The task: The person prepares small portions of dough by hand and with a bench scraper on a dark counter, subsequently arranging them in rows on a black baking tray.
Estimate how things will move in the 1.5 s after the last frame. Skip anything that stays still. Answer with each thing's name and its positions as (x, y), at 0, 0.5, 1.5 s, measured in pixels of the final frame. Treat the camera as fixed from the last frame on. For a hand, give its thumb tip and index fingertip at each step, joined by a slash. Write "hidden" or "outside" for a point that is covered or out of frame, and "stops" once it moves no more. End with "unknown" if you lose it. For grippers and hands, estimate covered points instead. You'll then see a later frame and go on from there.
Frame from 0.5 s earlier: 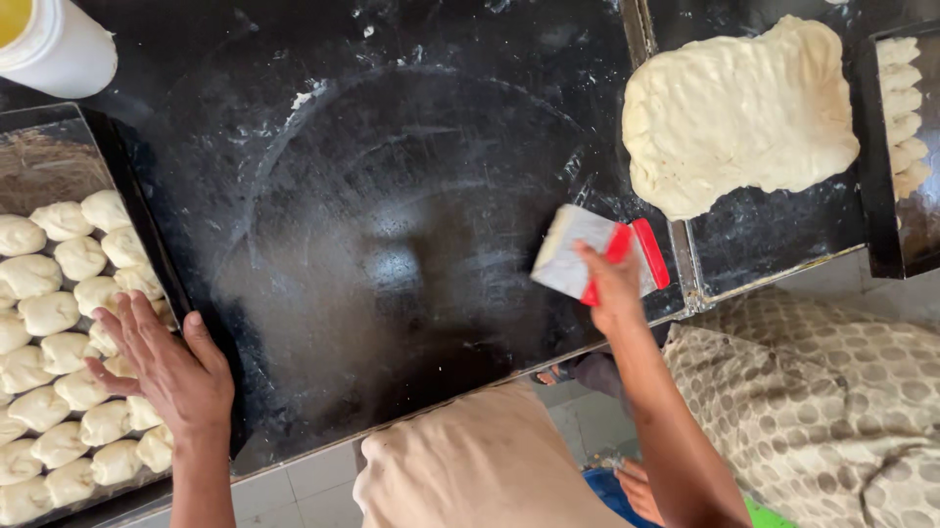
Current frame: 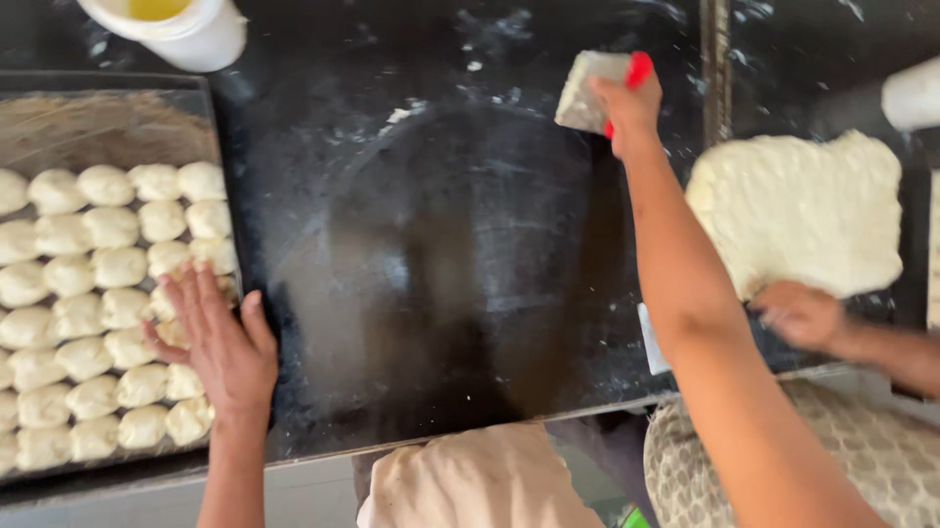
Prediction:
bench scraper with red handle: (602, 92) (296, 314) outside
left hand: (253, 294)/(202, 265) (121, 404)/(97, 351) outside
right hand: (591, 91)/(614, 69) (280, 321)/(266, 289) outside

